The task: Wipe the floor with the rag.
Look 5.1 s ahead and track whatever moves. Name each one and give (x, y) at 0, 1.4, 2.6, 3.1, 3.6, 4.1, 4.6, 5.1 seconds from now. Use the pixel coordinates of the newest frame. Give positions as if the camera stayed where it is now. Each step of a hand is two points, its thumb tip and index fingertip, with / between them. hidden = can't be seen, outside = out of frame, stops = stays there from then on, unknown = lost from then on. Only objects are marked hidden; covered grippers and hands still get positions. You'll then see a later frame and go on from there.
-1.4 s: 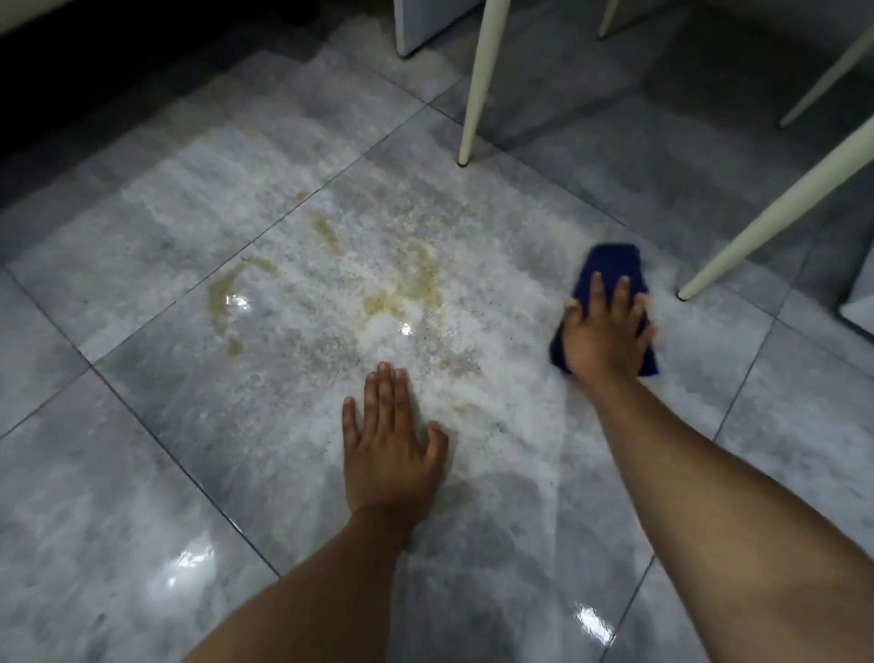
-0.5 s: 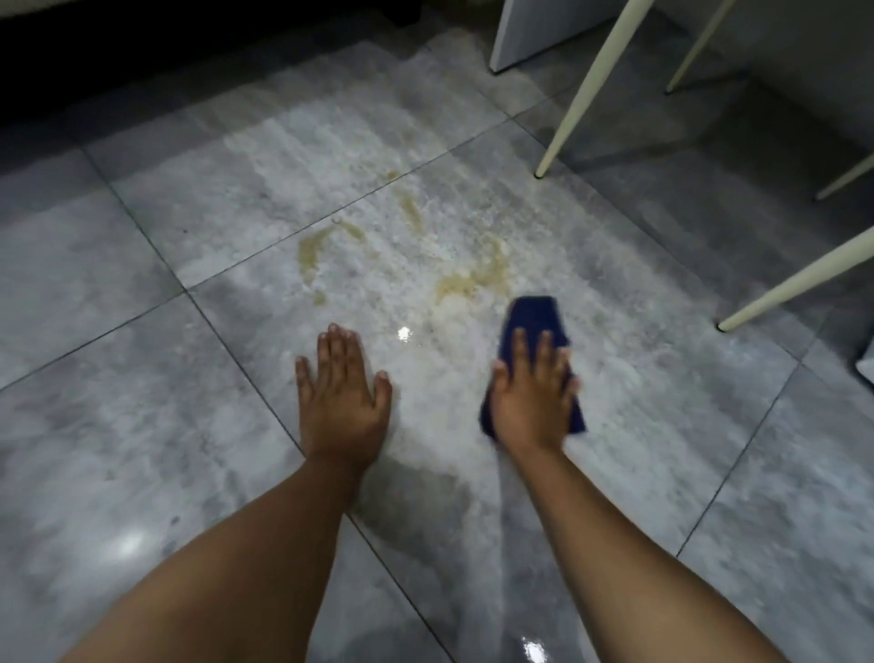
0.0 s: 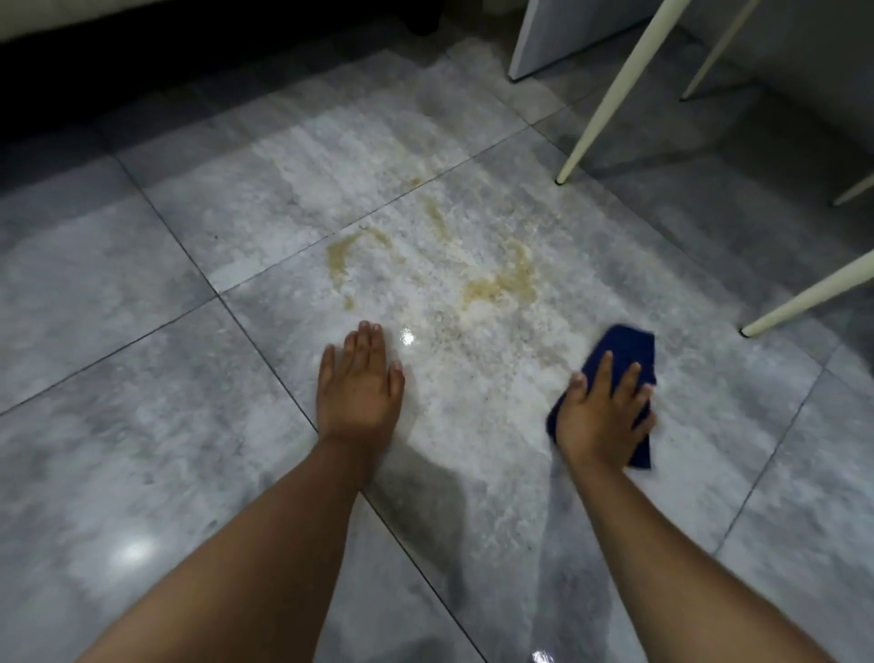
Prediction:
dark blue rag: (609, 394) (530, 294) (441, 396) (362, 293) (380, 230) (455, 241) (464, 182) (513, 193)
left hand: (394, 365)/(372, 323) (365, 349)/(330, 308) (267, 305)/(230, 275) (269, 304)/(230, 272) (268, 302)/(226, 270) (306, 269)/(265, 236) (327, 252)/(287, 219) (328, 250)/(286, 212)
right hand: (585, 374)/(614, 358) (505, 281)/(530, 263) (401, 403)/(411, 362) (334, 300)/(331, 266) (350, 233)/(356, 206) (430, 234)/(448, 210) (442, 174)/(459, 158) (493, 179)/(514, 167)

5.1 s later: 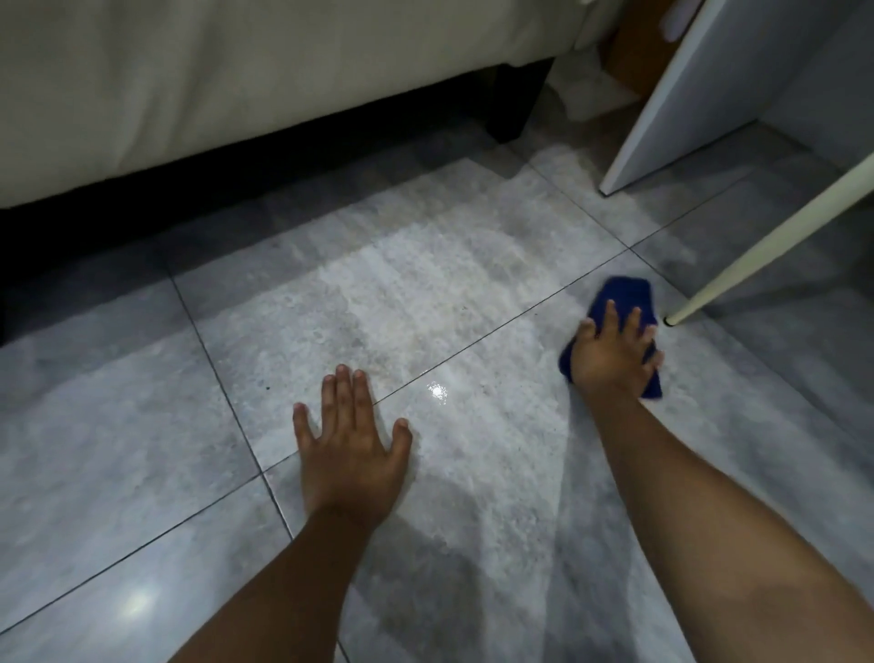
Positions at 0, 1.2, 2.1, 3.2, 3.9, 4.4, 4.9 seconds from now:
dark blue rag: (616, 336) (505, 307) (605, 435) (292, 381) (468, 549) outside outside
left hand: (398, 417)/(352, 365) (426, 351)/(380, 312) (405, 352)/(359, 311) (180, 432)/(149, 396) (190, 441)/(160, 402) (348, 654)/(346, 568) outside/(409, 584)
right hand: (592, 320)/(616, 303) (478, 302)/(489, 270) (578, 413)/(611, 386) (258, 392)/(265, 350) (430, 547)/(463, 494) outside outside

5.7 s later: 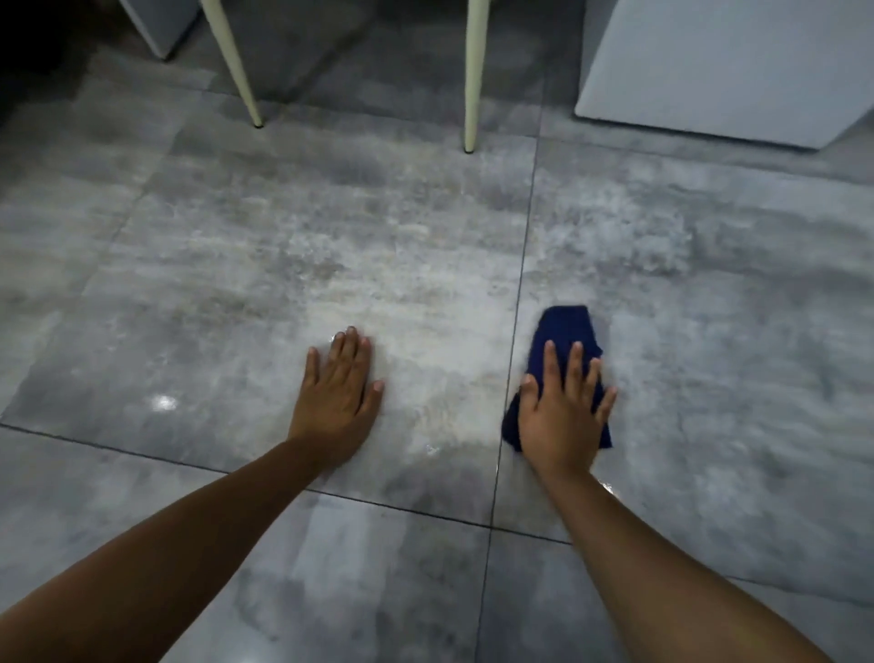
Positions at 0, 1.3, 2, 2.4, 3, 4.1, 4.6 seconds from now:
dark blue rag: (560, 379) (626, 303) (638, 220) (624, 255) (731, 382) (760, 504) (661, 505)
left hand: (379, 381)/(363, 334) (534, 314)/(502, 274) (537, 313)/(504, 272) (538, 314)/(505, 270) (606, 376)/(586, 328) (576, 420)/(557, 368) (474, 409)/(451, 362)
right hand: (532, 380)/(554, 349) (597, 300)/(616, 270) (614, 219)/(625, 194) (595, 251)/(611, 224) (703, 370)/(731, 346) (725, 491)/(763, 466) (626, 501)/(656, 472)

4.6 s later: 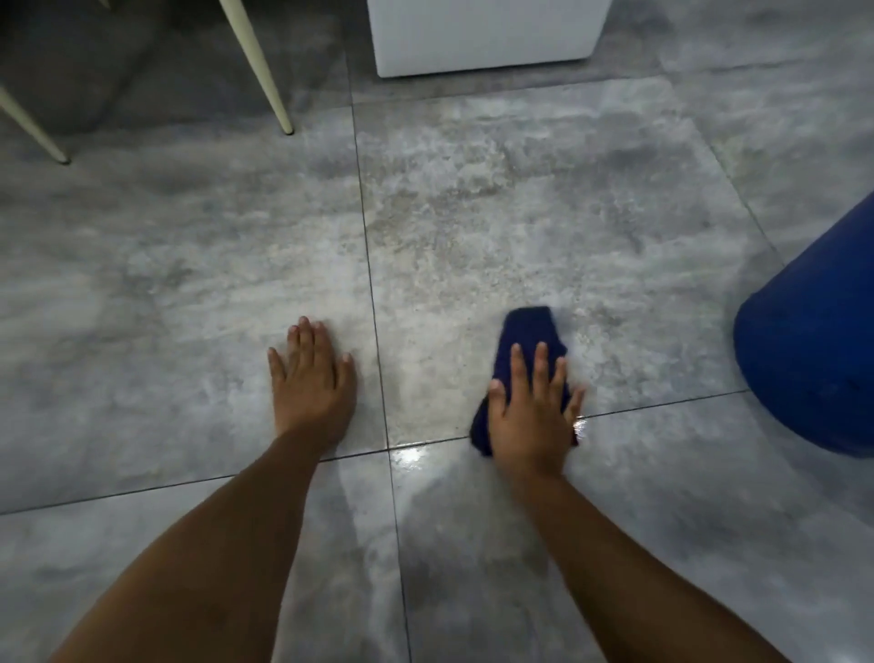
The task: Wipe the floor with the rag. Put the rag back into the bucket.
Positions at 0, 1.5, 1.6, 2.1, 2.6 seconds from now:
dark blue rag: (527, 380) (775, 144) outside outside outside
left hand: (344, 355)/(313, 321) (574, 161)/(544, 110) (659, 124)/(630, 67) outside outside
right hand: (498, 387)/(520, 356) (835, 85)/(802, 121) outside outside outside

